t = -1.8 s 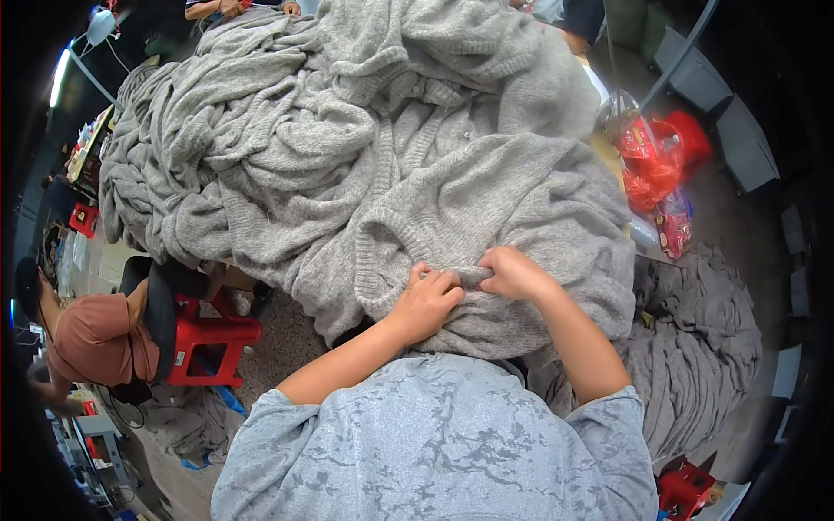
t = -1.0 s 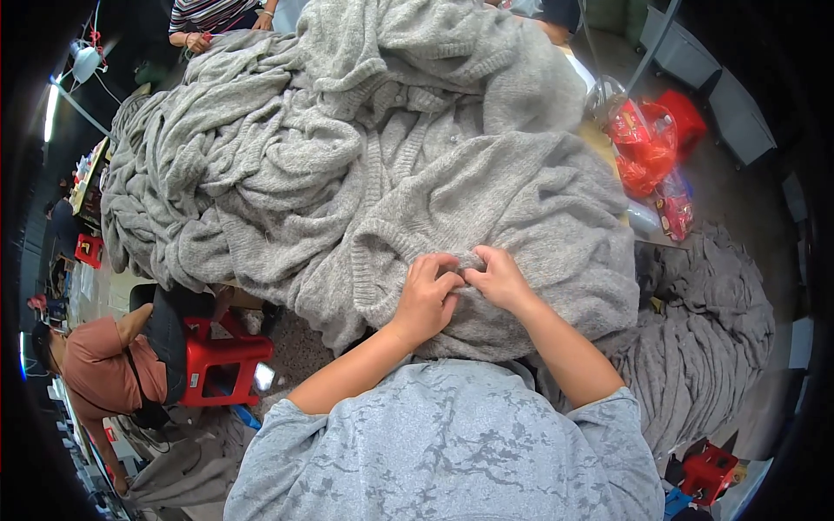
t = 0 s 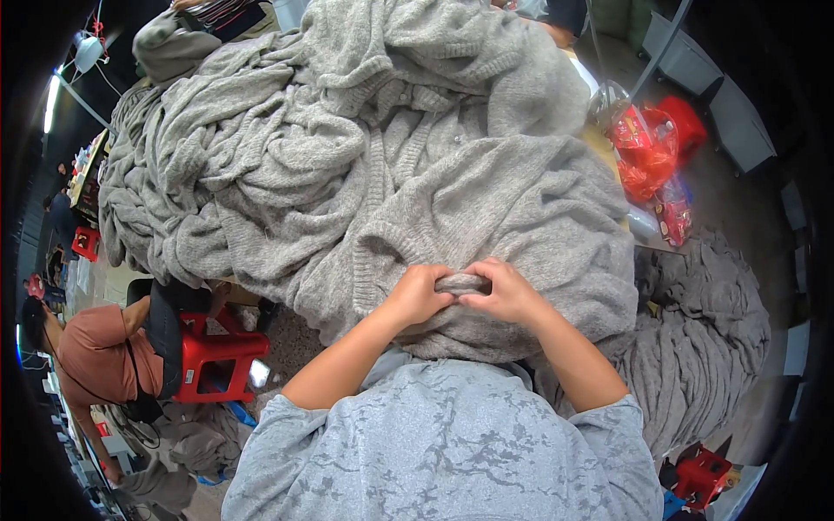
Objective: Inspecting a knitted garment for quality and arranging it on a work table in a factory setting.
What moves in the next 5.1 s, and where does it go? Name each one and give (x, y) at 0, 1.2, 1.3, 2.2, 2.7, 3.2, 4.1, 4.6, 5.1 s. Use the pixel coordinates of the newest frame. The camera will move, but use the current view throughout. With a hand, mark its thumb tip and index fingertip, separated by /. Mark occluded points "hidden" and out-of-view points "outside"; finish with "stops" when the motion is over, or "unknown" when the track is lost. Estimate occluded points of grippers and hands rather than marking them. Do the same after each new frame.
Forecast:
grey knitted cardigan: (502, 237) (502, 236) (502, 236) (509, 237) (518, 234) (526, 237) (550, 248) (550, 247) (541, 246)
left hand: (453, 294)/(453, 276) (447, 296)/(450, 286) (447, 296)/(450, 286) (450, 297)/(458, 296) (449, 287)/(453, 282) (483, 286)/(486, 274) (473, 288)/(468, 288) (474, 288)/(472, 284) (470, 300)/(475, 293)
right hand: (468, 295)/(468, 280) (468, 295)/(465, 279) (467, 295)/(465, 279) (468, 287)/(466, 283) (473, 284)/(475, 268) (521, 296)/(526, 290) (481, 296)/(481, 285) (484, 296)/(486, 287) (504, 299)/(508, 281)

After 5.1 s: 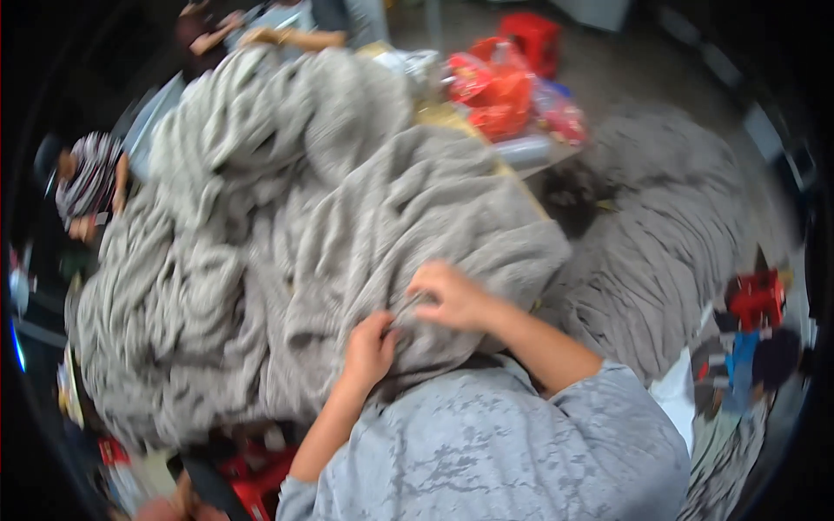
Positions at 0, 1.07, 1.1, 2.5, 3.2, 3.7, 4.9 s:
grey knitted cardigan: (424, 247) (404, 250) (404, 250) (420, 245) (407, 252) (406, 252) (409, 301)
left hand: (394, 332)/(393, 324) (400, 330)/(403, 319) (399, 329)/(401, 318) (391, 321)/(388, 313) (396, 323)/(392, 316) (396, 325)/(394, 317) (289, 404)/(299, 386)
right hand: (419, 314)/(413, 297) (410, 300)/(414, 288) (409, 302)/(413, 291) (409, 327)/(405, 317) (417, 314)/(409, 313) (416, 312)/(411, 313) (360, 433)/(347, 427)

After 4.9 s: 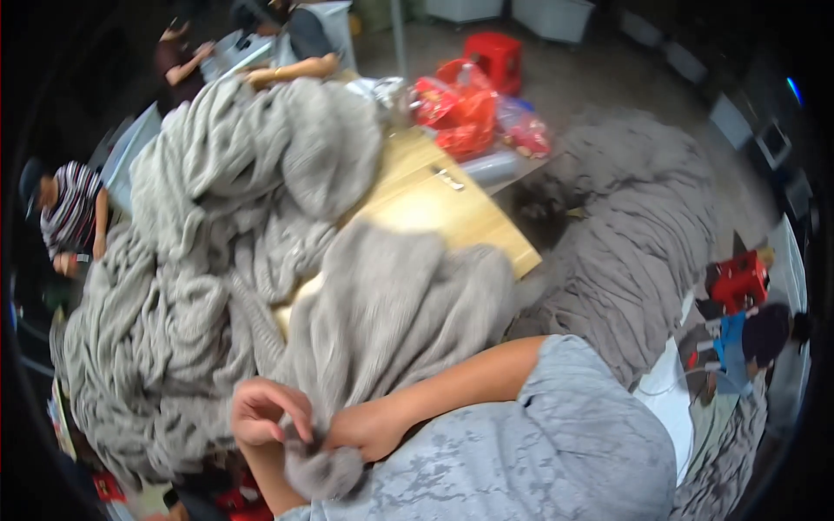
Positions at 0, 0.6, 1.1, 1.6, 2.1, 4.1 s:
grey knitted cardigan: (391, 319) (684, 87) hidden hidden hidden hidden
grey knitted cardigan: (254, 358) (254, 358) (254, 358) (229, 402) (350, 347) (426, 107)
left hand: (284, 422)/(293, 405) (262, 354)/(265, 352) (243, 354)/(216, 335) (212, 320)/(207, 316) (463, 392)/(467, 367) unknown
right hand: (355, 449)/(341, 444) (745, 148)/(754, 157) (562, 274)/(559, 271) (506, 238)/(500, 238) (385, 275)/(372, 270) unknown

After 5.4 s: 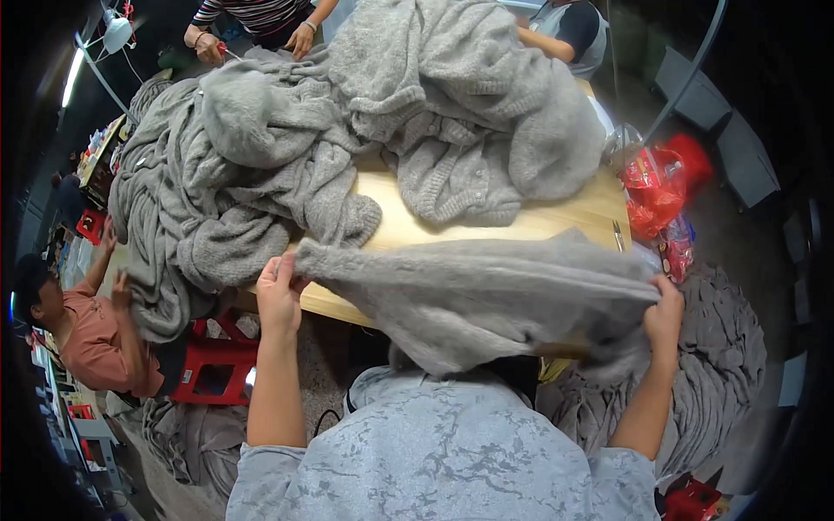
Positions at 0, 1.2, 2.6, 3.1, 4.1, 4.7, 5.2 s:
grey knitted cardigan: (482, 297) (545, 147) (511, 282) (506, 283) (518, 278) (526, 274) (525, 273)
small metal thread snips: (618, 236) (618, 236) (618, 236) (618, 236) (630, 201) (485, 271) (485, 263)
left hand: (287, 257)/(295, 264) (370, 169)/(383, 123) (403, 320)/(409, 322) (403, 306)/(396, 299) (464, 264)/(464, 252) (461, 260)/(458, 259) (463, 258)/(460, 259)
right hand: (660, 305)/(656, 289) (700, 195)/(694, 169) (425, 333)/(427, 330) (469, 315)/(471, 307) (629, 211)/(631, 209) (482, 280)/(494, 273) (485, 274)/(498, 272)

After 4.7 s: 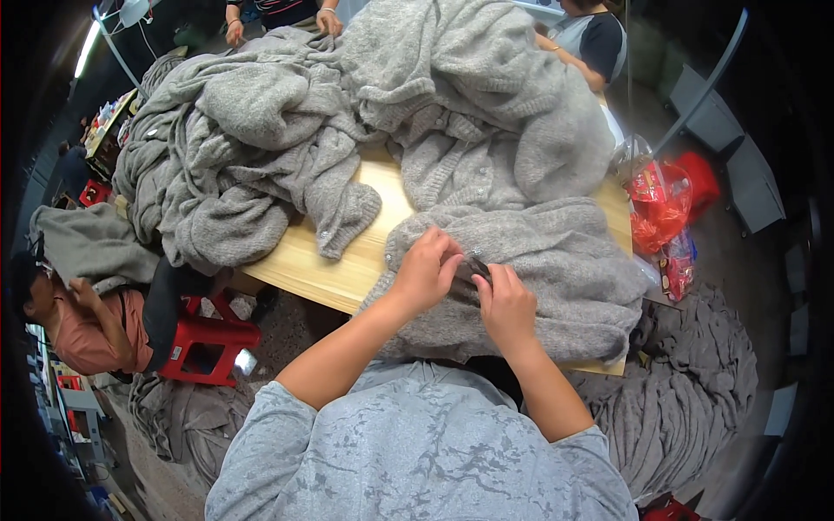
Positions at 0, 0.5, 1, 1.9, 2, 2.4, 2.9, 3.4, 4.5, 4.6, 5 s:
grey knitted cardigan: (521, 276) (521, 275) (512, 277) (488, 272) (486, 273) (485, 283) (499, 287) (492, 280) (504, 276) stops
left hand: (456, 256)/(454, 255) (459, 255)/(455, 255) (441, 272)/(434, 283) (377, 196)/(383, 189) (374, 197)/(381, 190) (384, 251)/(383, 241) (394, 317)/(392, 310) (392, 295)/(391, 286) (393, 283)/(398, 272) (397, 285)/(400, 274) (404, 291)/(401, 285)
right hand: (476, 278)/(489, 272) (480, 273)/(493, 271) (531, 249)/(536, 250) (591, 235)/(581, 218) (601, 231)/(591, 213) (626, 311)/(623, 287) (398, 322)/(406, 304) (414, 288)/(416, 277) (400, 267)/(410, 273) (404, 267)/(413, 275) (412, 287)/(417, 280)

